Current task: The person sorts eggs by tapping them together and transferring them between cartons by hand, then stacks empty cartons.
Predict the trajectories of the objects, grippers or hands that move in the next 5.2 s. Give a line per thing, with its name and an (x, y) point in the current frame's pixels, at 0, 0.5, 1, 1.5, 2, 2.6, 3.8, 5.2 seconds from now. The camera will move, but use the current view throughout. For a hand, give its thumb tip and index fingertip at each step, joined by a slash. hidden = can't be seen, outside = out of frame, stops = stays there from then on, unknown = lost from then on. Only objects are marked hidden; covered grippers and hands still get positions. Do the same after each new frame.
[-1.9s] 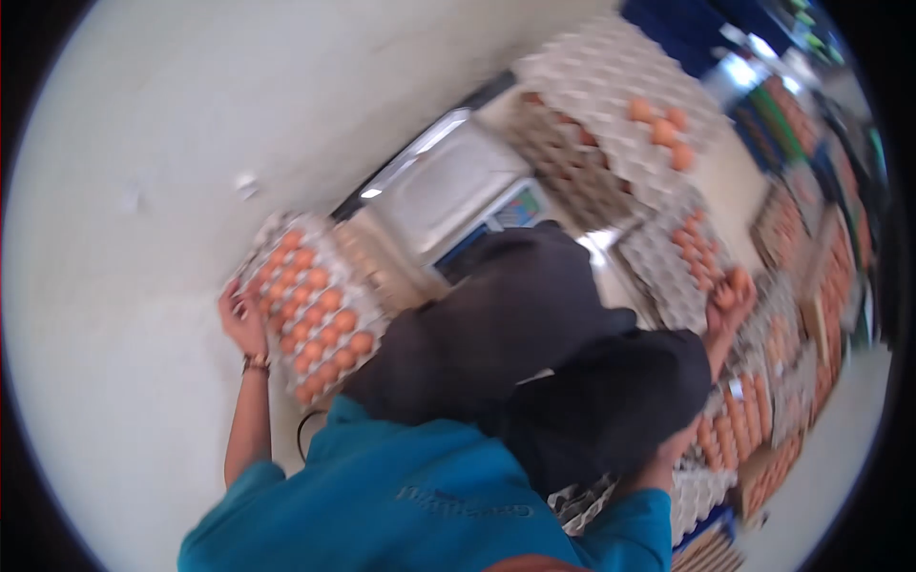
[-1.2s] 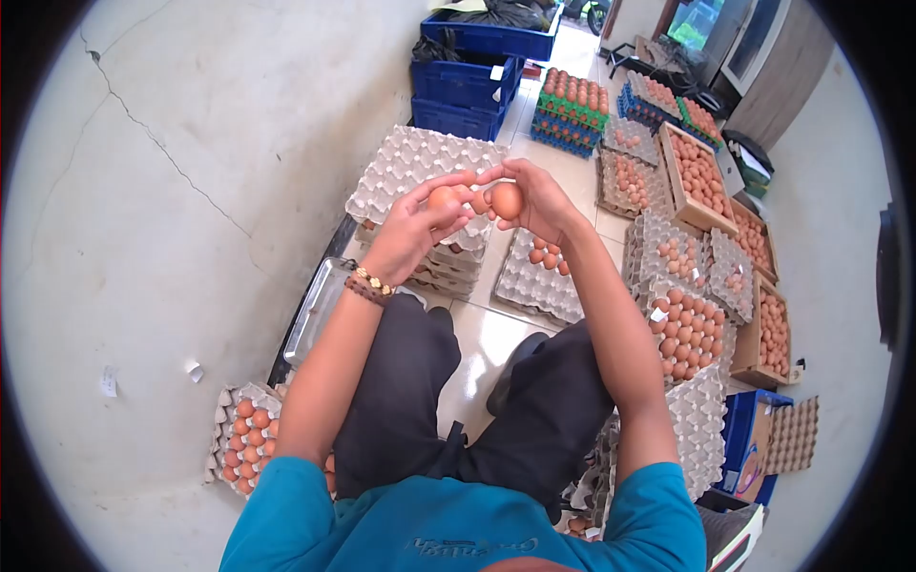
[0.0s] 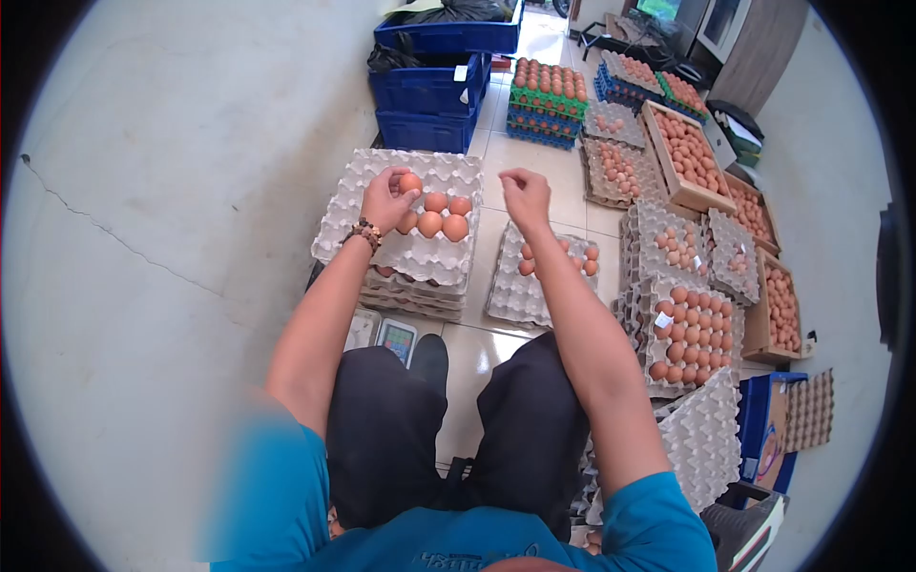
brown egg: (541, 272) (541, 272) (541, 264) hidden hidden (512, 221) (451, 251) (451, 251)
brown egg: (560, 258) (560, 258) (560, 258) (560, 258) (558, 246) (458, 209) (430, 244) (424, 247)
left hand: (417, 191)/(409, 172) (435, 205)/(434, 190) (482, 341)/(491, 310) (496, 333)/(501, 299) (494, 322)/(500, 289) (465, 223)/(458, 193) (449, 239)/(446, 223) (490, 296)/(491, 273)
right hand: (505, 180)/(499, 176) (569, 260)/(570, 259) (546, 265)/(549, 265) (564, 254)/(573, 254) (563, 241)/(562, 247) (489, 202)/(485, 214) (599, 283)/(601, 289) (577, 243)/(578, 247)

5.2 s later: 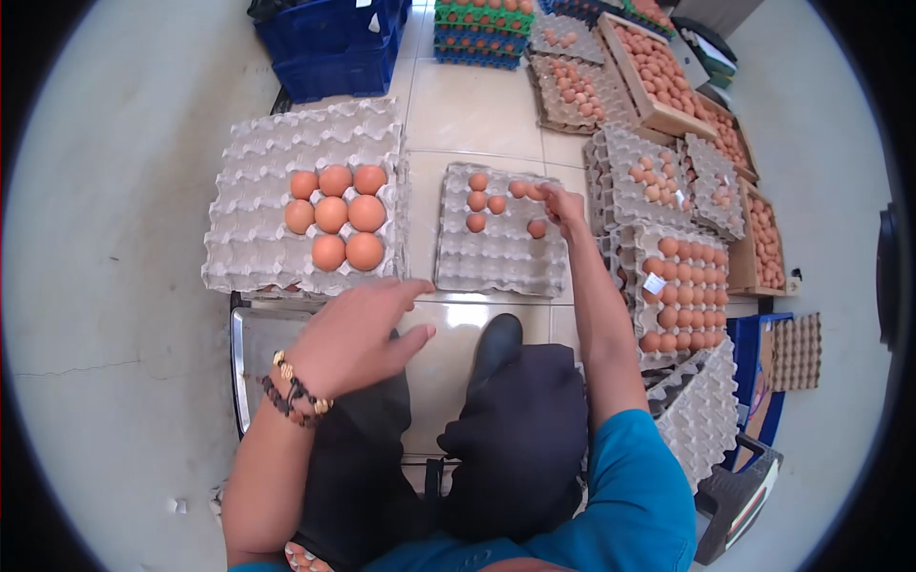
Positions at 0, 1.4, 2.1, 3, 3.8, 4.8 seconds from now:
brown egg: hidden (407, 202) (209, 337) (298, 560) hidden hidden
brown egg: (537, 192) (309, 325) (173, 501) outside outside hidden
left hand: (426, 333)/(423, 289) (243, 220)/(386, 207) (157, 481)/(155, 418) outside outside unknown
right hand: (538, 189)/(539, 192) (363, 300)/(352, 251) (514, 168)/(485, 160) (483, 192)/(471, 179) (581, 158)/(569, 156) unknown

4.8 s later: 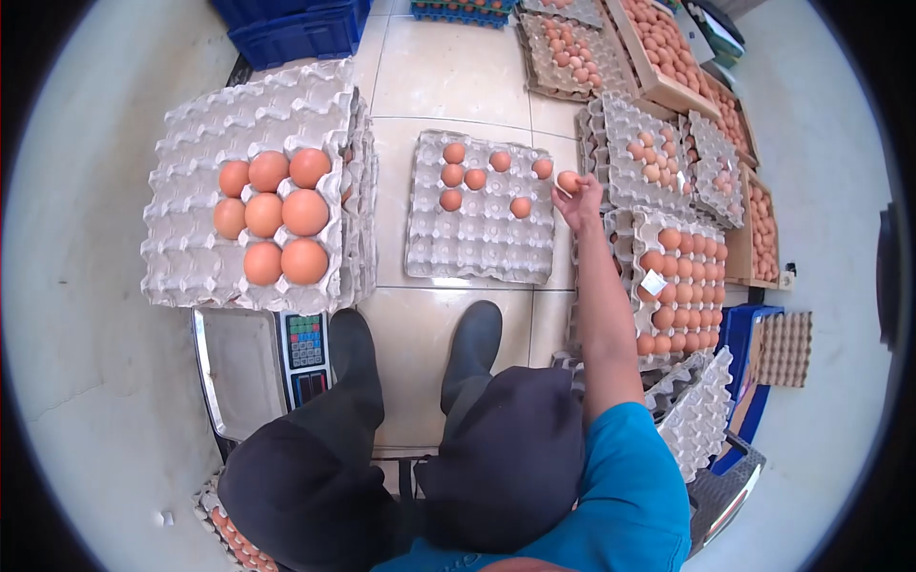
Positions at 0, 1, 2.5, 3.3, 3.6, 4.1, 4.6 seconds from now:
brown egg: hidden (488, 221) (314, 412) (196, 263) stops
brown egg: (542, 167) (415, 239) (228, 261) stops
brown egg: (521, 207) (521, 207) (521, 207) (521, 207) (521, 207) (531, 196) (490, 245)

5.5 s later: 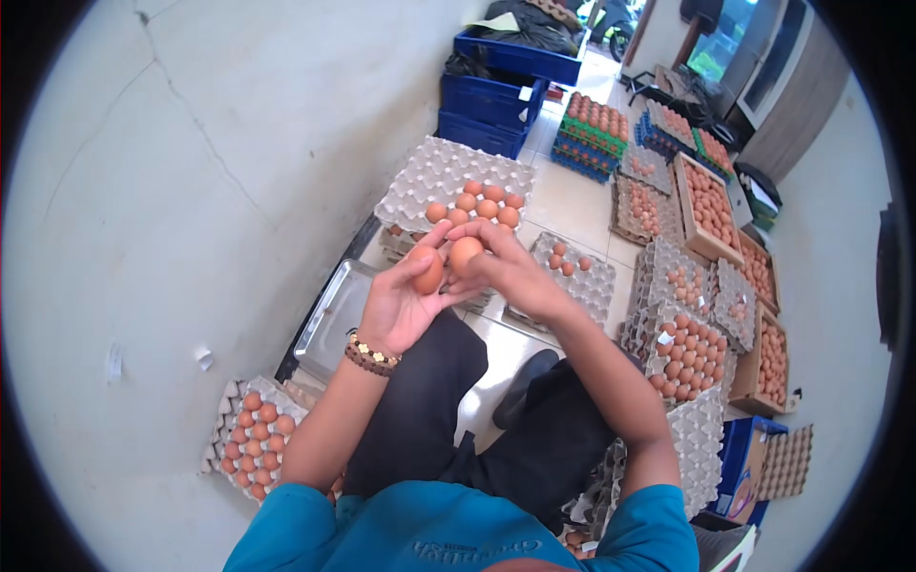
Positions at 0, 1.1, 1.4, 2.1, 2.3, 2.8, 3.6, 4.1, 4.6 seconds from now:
brown egg: (465, 256) (313, 367) (259, 450) (307, 527) (288, 515) (288, 515) (288, 515) (288, 515) hidden
brown egg: (426, 270) (304, 390) (296, 450) (292, 531) (263, 523) hidden hidden (61, 454) hidden
gray cardboard egg tray: (222, 425) (222, 425) (222, 425) (222, 425) (222, 425) (226, 416) (180, 422) (134, 395) (217, 452)
left hand: (427, 253)/(452, 223) (300, 376)/(310, 347) (251, 457)/(258, 444) (287, 516)/(278, 518) (257, 504)/(255, 506) (214, 431)/(215, 424) (138, 433)/(136, 425) (67, 435)/(60, 421) (147, 485)/(134, 475)
right hand: (463, 255)/(454, 236) (530, 227)/(502, 222) (555, 224)/(527, 219) (536, 223)/(519, 222) (545, 226)/(529, 225) (557, 230)/(545, 233) (533, 240)/(525, 242) (329, 329)/(332, 334) (257, 407)/(256, 368)

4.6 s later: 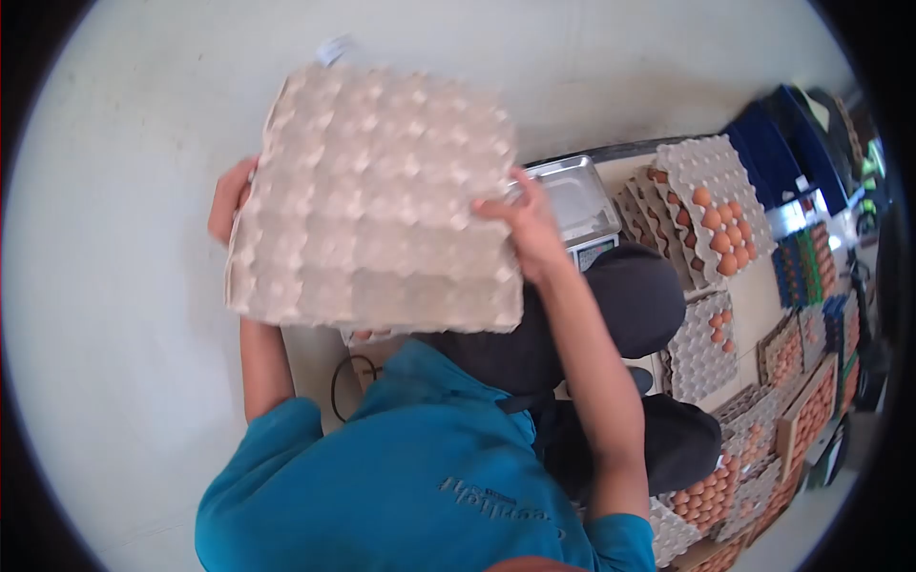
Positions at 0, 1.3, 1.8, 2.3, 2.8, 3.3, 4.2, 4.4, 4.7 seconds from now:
gray cardboard egg tray: (379, 200) (365, 248) (391, 247) (394, 262) (400, 261) (398, 258) (411, 243) stops
left hand: (260, 173)/(255, 154) (301, 204)/(302, 184) (342, 195)/(347, 178) (353, 202)/(365, 192) (361, 206)/(370, 190) (365, 230)/(367, 214) (412, 179)/(411, 158) (416, 194)/(414, 174) (412, 199)/(413, 181)
right hand: (479, 197)/(495, 166) (419, 305)/(408, 313) (407, 318)/(400, 322) (421, 331)/(409, 328) (387, 352)/(398, 325) (410, 330)/(409, 280) (501, 308)/(496, 285) (696, 335)/(688, 310) (816, 419)/(817, 401)

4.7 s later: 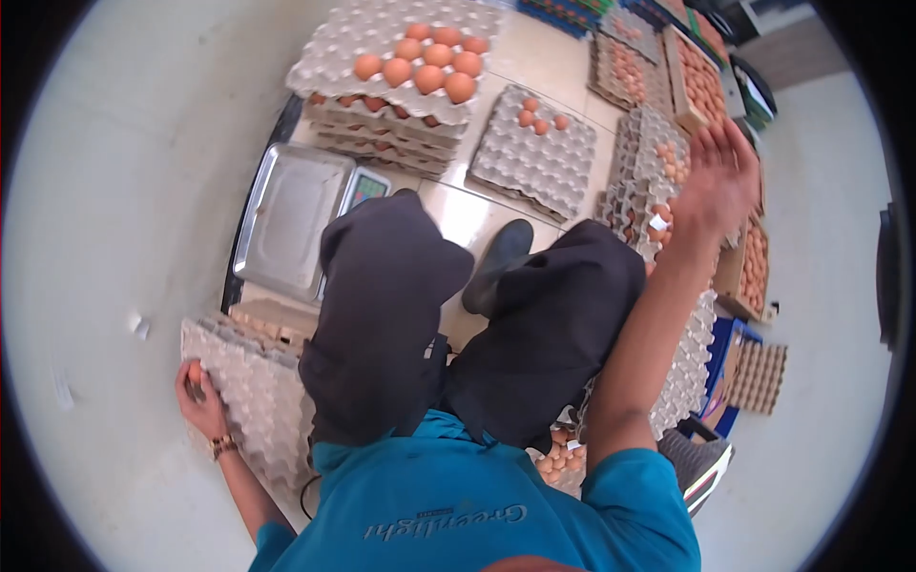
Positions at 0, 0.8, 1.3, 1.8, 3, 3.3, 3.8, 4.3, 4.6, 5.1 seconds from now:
brown egg: (541, 126) (542, 119) (560, 112) (590, 102) (376, 196) (257, 295) (205, 390) (211, 385) (214, 379) hidden
brown egg: (525, 117) (525, 117) (524, 114) (561, 89) (337, 216) (251, 320) (216, 408) (219, 399) (232, 388) hidden
left hand: (201, 376)/(187, 365) (250, 337)/(214, 326) (257, 342)/(210, 330) (273, 250)/(244, 215) (352, 182)/(392, 141) (242, 302)/(263, 265) (212, 387)/(195, 388) (215, 392)/(210, 389) (234, 385)/(215, 375) (275, 353)/(254, 325)
right hand: (733, 138)/(712, 116) (544, 126)/(545, 115) (527, 112)/(535, 118) (570, 86)/(557, 90) (375, 245)/(368, 155) (394, 213)/(383, 149) (396, 173)/(393, 149) (585, 58)/(544, 44) (689, 71)/(666, 62) (568, 134)/(572, 120)

